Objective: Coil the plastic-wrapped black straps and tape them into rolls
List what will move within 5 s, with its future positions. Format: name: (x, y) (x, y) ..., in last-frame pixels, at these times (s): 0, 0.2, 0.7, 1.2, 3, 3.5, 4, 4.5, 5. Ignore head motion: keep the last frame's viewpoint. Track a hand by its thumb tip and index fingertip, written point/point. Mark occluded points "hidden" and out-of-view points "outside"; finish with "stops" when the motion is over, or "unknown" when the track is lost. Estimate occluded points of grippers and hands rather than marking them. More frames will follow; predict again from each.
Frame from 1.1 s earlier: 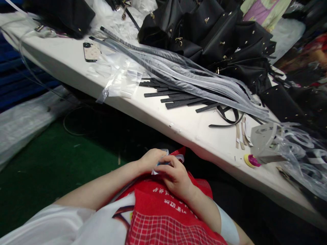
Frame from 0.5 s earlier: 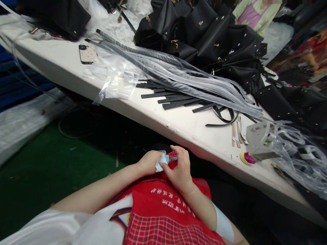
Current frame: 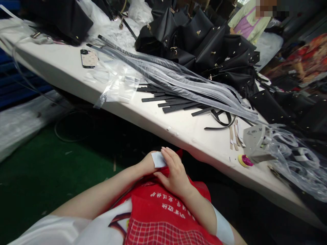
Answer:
small white and blue paper wrapper: (159, 159) (156, 158) (148, 147) (142, 154) hidden hidden hidden hidden hidden
plastic-wrapped black strap: (169, 165) (167, 166) (164, 170) (163, 169) hidden (204, 148) (205, 111) (213, 159) (202, 163)
left hand: (169, 160)/(168, 160) (164, 163)/(163, 166) (165, 174)/(159, 174) (164, 175)/(158, 174) unknown
right hand: (156, 173)/(159, 153) (164, 164)/(160, 160) (153, 146)/(151, 148) (145, 148)/(144, 151) unknown

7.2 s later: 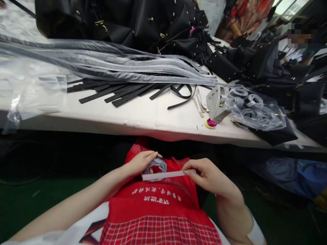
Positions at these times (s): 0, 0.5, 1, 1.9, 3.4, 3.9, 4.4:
plastic-wrapped black strap: (156, 169) (155, 172) (159, 177) (158, 174) hidden hidden (193, 123)
white and tan paper strip: (163, 176) (173, 175) (165, 169) (161, 161) hidden hidden (190, 123)
left hand: (160, 154)/(162, 158) (160, 156)/(161, 159) (164, 164)/(164, 169) (160, 161)/(158, 167) unknown
right hand: (187, 172)/(186, 176) (186, 181)/(188, 184) (166, 162)/(168, 164) (161, 157)/(162, 163) (235, 120)/(234, 115) (232, 106)/(227, 109) (228, 120)/(226, 124)

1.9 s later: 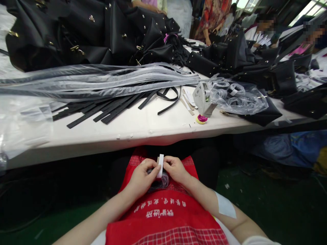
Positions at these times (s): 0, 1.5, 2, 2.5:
plastic-wrapped black strap: (160, 180) hidden hidden (182, 122)
white and tan paper strip: (160, 166) hidden hidden (179, 123)
right hand: (160, 162)/(162, 168) (221, 110)/(220, 106) (216, 98)/(213, 102) (216, 112)/(215, 116)

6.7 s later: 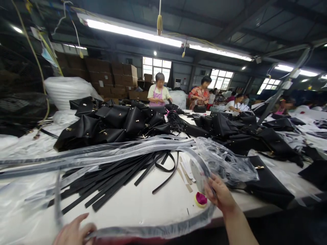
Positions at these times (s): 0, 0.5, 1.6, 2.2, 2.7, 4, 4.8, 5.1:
plastic-wrapped black strap: (153, 232) (163, 199) (160, 208) (172, 186) (151, 191) (154, 183) (151, 172) (156, 197)
right hand: (207, 179)/(202, 178) (191, 208)/(183, 209) (201, 212)/(193, 208) (182, 177)/(181, 186) (158, 213)/(153, 220) (174, 190)/(171, 192) (161, 206)/(152, 217) (172, 193)/(171, 198)

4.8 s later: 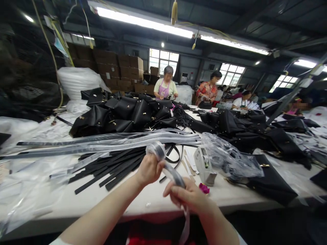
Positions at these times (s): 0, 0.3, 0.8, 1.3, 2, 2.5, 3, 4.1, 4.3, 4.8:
plastic-wrapped black strap: (161, 158) (164, 180) (156, 152) (170, 177) (163, 203) (158, 238) (153, 243) (156, 236) (156, 235) (158, 235)
white and tan paper strip: hidden hidden hidden hidden hidden hidden hidden hidden (179, 203) (171, 237)
tan paper strip: hidden hidden hidden hidden hidden hidden hidden (178, 194) (179, 194) (183, 198)
left hand: (168, 162)/(166, 159) (166, 170)/(163, 194) (148, 139)/(159, 141) (169, 176)/(162, 191) (160, 182)/(165, 191) (164, 215)/(159, 227) (159, 216)/(159, 226) (161, 211)/(160, 220) (162, 210)/(159, 219) (163, 209)/(165, 216)
right hand: (170, 187)/(161, 196) (178, 179)/(177, 184) (162, 193)/(159, 203) (199, 163)/(183, 173) (165, 201)/(164, 199) (181, 174)/(183, 175) (185, 166)/(185, 164) (186, 211)/(181, 198) (191, 210)/(184, 206) (172, 240)/outside

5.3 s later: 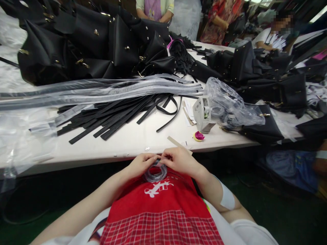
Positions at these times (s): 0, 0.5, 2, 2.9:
plastic-wrapped black strap: (155, 171) (160, 173) (159, 162) (166, 159)
white and tan paper strip: (159, 163) (162, 160) (160, 158) (165, 157)
left hand: (160, 158)/(161, 163) (162, 164)/(166, 165) (162, 155)/(163, 154) (168, 153)/(167, 152)
right hand: (160, 161)/(161, 163) (159, 156)/(161, 163) (176, 154)/(170, 144) (213, 126)/(210, 131)

